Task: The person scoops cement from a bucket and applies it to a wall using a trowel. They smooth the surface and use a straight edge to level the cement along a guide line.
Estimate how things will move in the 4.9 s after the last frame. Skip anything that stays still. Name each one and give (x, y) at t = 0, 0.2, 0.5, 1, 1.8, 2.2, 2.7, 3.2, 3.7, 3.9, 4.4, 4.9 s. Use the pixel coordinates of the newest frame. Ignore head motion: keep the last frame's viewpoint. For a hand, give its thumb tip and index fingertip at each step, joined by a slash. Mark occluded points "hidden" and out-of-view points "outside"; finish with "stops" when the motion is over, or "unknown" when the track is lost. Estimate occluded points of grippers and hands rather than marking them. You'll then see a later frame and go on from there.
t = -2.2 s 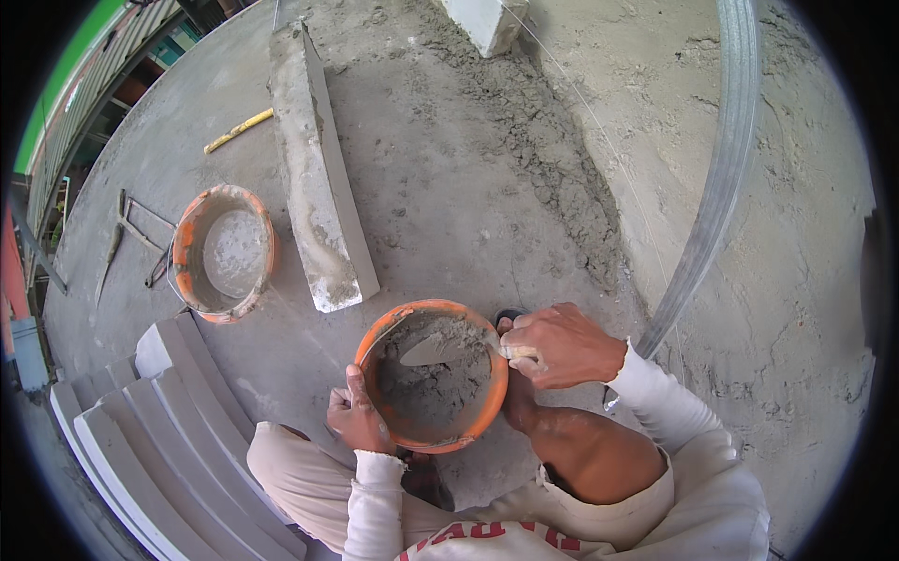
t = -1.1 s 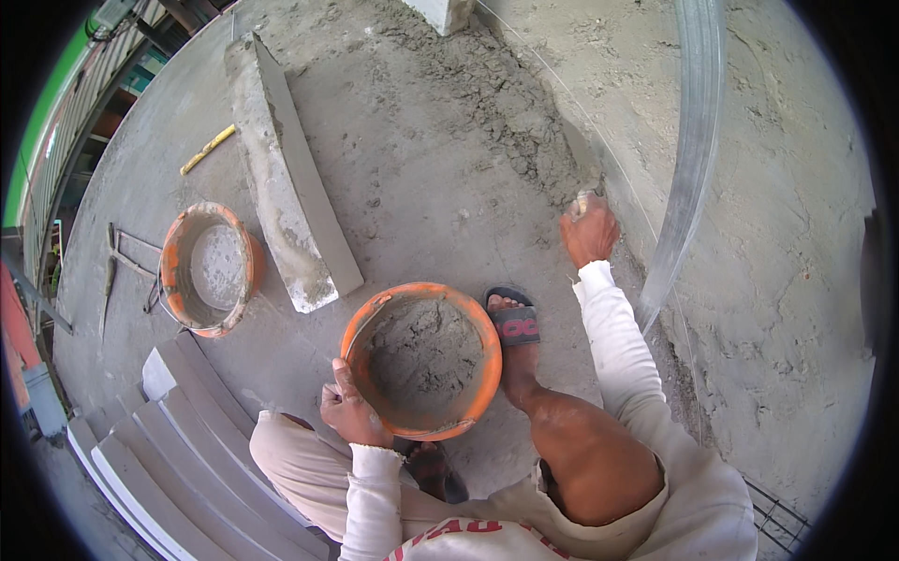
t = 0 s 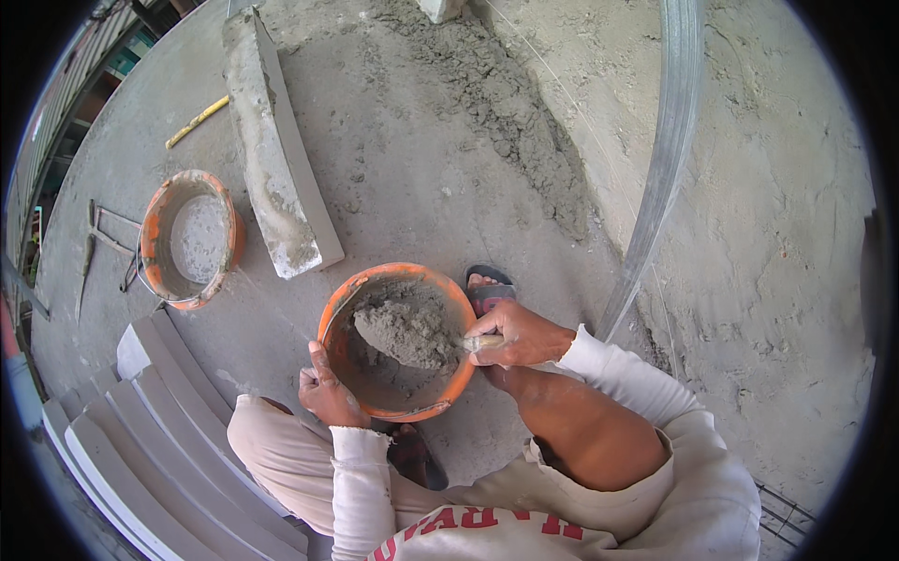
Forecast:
pointed trowel with wooden handle: (428, 338) (464, 212) (493, 46) (495, 39) (543, 165) (462, 318) (426, 317) (557, 167) (571, 229) (574, 241) (573, 203) (513, 218)
orange bucket of thick mortar: (399, 341) (386, 352) (389, 353) (389, 353) (385, 351) (408, 339) (404, 338) (386, 350) (385, 351) (384, 351) (390, 350) (380, 356)
left hand: (308, 345)/(325, 377) (303, 357)/(320, 382) (307, 358)/(325, 380) (307, 360)/(325, 384) (308, 351)/(325, 374) (338, 320)/(351, 362) (309, 335)/(326, 360) (294, 345)/(315, 359) (295, 343)/(317, 356) (296, 343)/(318, 356) (300, 342)/(321, 355) (315, 336)/(323, 361)
right hand: (477, 352)/(479, 351) (494, 248)/(491, 254) (499, 85)/(504, 91) (499, 73)/(507, 71) (546, 203)/(555, 192) (503, 348)/(506, 331) (481, 340)/(502, 356) (547, 186)/(557, 188) (567, 265)/(574, 261) (561, 263)/(573, 260) (560, 219)/(564, 228) (510, 224)/(520, 224)

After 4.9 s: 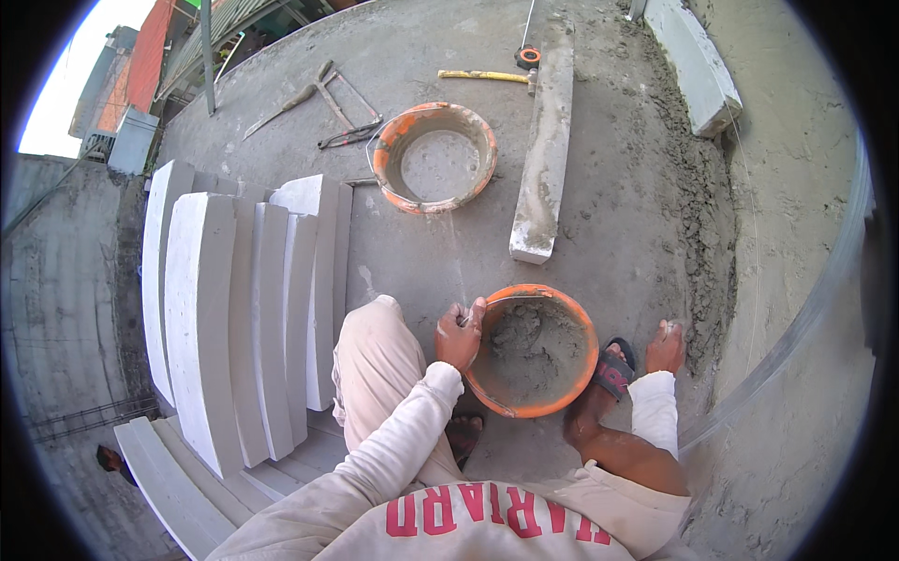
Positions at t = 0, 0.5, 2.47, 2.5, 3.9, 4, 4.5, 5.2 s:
pointed trowel with wooden handle: (666, 323) (587, 159) (598, 114) (593, 126) (593, 222) (581, 242) (596, 156) (491, 159)
left hand: (483, 302)/(470, 324) (402, 195)/(384, 206) (445, 279)/(390, 254) stops
right hand: (661, 325)/(667, 331) (587, 214)/(608, 218) (569, 128)/(581, 149) (565, 137)/(578, 156) (547, 249)/(562, 261) (539, 265)/(553, 278) (565, 170)/(584, 184) (492, 169)/(505, 167)

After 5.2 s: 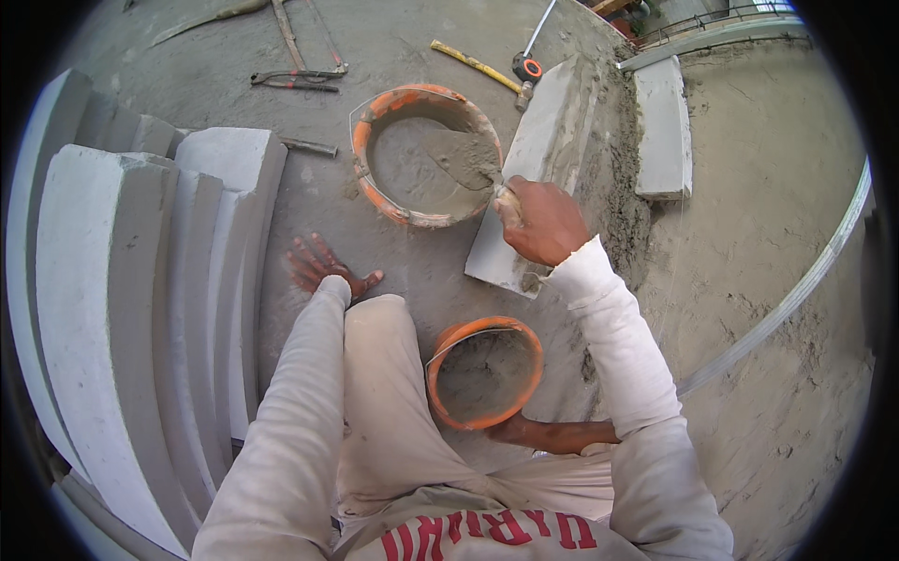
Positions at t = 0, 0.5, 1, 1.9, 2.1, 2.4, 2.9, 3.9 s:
pointed trowel with wooden handle: (478, 171) (474, 179) (720, 232) (717, 183) (731, 186) (686, 143) (542, 185) (396, 276)
left hand: (379, 278)/(314, 235) (381, 277)/(318, 232) (367, 278)/(306, 233) (328, 303)/(281, 255) (336, 296)/(286, 249) (357, 284)/(295, 239) (377, 274)/(312, 232) (347, 319)/(326, 304)
right hand: (512, 205)/(522, 206) (487, 206)/(493, 223) (717, 248)/(722, 252) (730, 165)/(728, 155) (745, 171)/(747, 161) (715, 159)/(717, 148) (589, 225)/(592, 207) (498, 319)/(487, 320)

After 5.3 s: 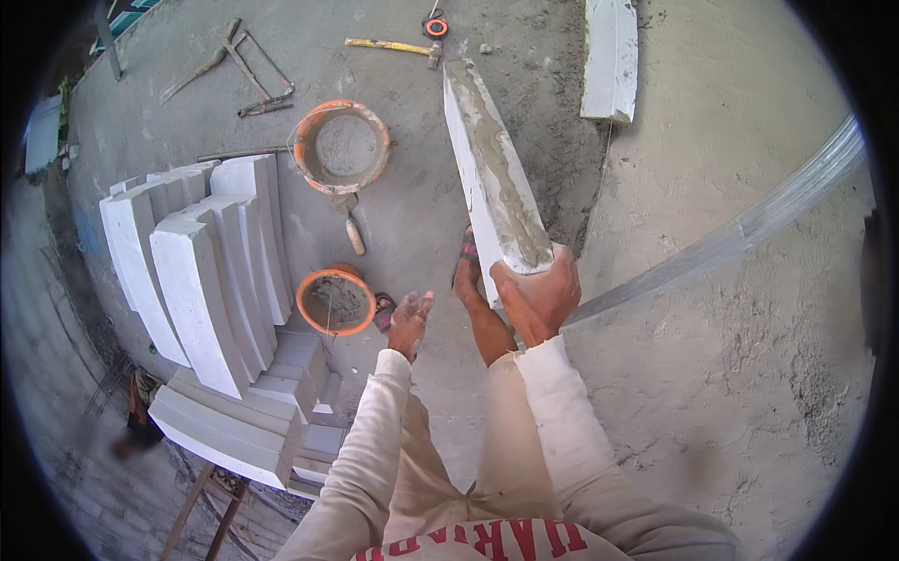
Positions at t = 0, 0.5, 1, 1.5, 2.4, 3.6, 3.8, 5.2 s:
long white concrete block: (493, 175) (497, 115) (536, 169) (493, 172) (552, 261) (653, 368) (682, 489) (627, 221)
left hand: (426, 296)/(415, 293) (459, 167)/(479, 179) (454, 129)/(467, 145) (481, 177)/(449, 164) (548, 152)/(527, 113) (582, 410)/(565, 388) (587, 478)/(587, 463) (548, 239)/(547, 243)
right hand: (502, 263)/(543, 249) (480, 169)/(535, 162) (575, 229)/(602, 225) (516, 341)/(547, 337) (516, 414)/(559, 378) (567, 547)/(632, 519) outside (614, 272)/(636, 271)

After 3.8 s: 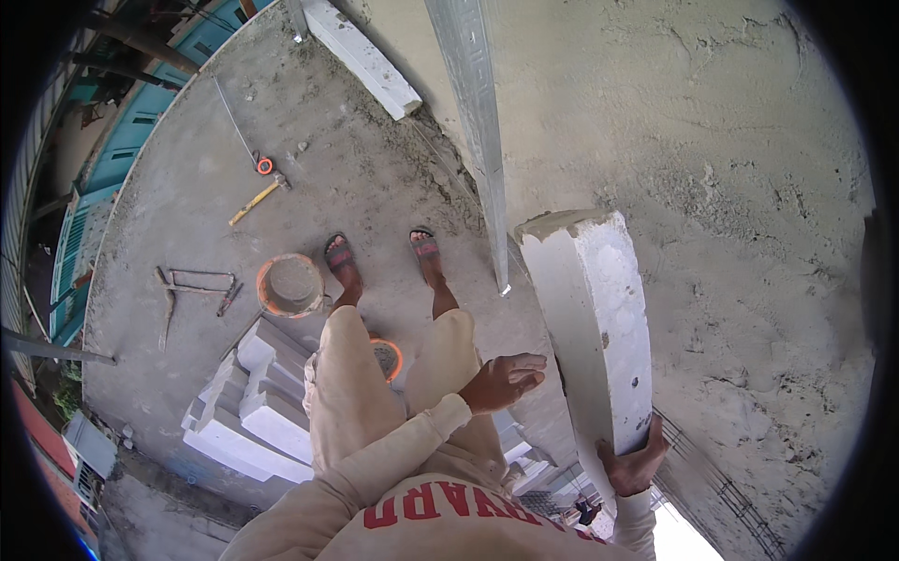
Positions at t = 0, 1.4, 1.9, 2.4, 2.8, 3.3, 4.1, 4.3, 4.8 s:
long white concrete block: (597, 344) (495, 157) (476, 149) (468, 151) (465, 154) (457, 152) (458, 161) (459, 157) (456, 164)
left hand: (530, 370)/(534, 359) (446, 221)/(450, 221) (457, 176)/(460, 179) (453, 174)/(454, 179) (454, 166)/(438, 163) (469, 159)/(433, 154) stops
right hand: (604, 442)/(635, 413) (500, 206)/(515, 190) (488, 200)/(498, 185) (479, 196)/(489, 181) (479, 196)/(490, 181) (476, 197)/(485, 180) (439, 109)/(446, 118) (445, 102)/(453, 112) (435, 112)/(444, 124)

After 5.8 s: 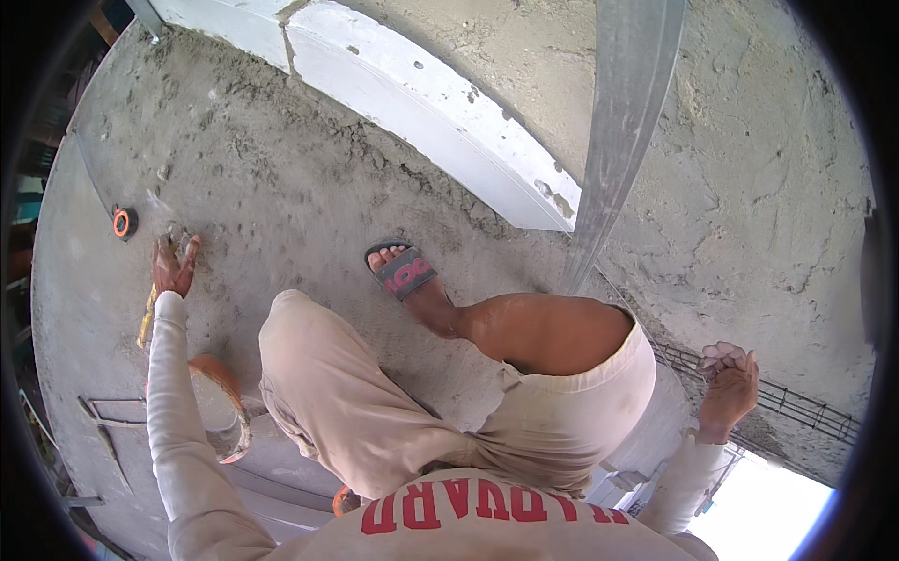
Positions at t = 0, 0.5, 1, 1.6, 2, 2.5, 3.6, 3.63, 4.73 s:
long white concrete block: (442, 119) (442, 119) (442, 119) (436, 137) (441, 127) (433, 106) (412, 111) (414, 110) (420, 108)
hammer with yellow handle: (155, 288) (391, 355) (638, 289) (598, 225) (606, 203) (505, 63) (393, 5) (390, 16) (405, 22)
right hand: (754, 349)/(723, 340) (512, 398)/(546, 309) (634, 320)/(631, 314) (607, 262)/(605, 257) (605, 243)/(612, 247) (540, 117)/(531, 101) (409, 33)/(416, 49) (410, 35)/(418, 50) (425, 39)/(438, 55)

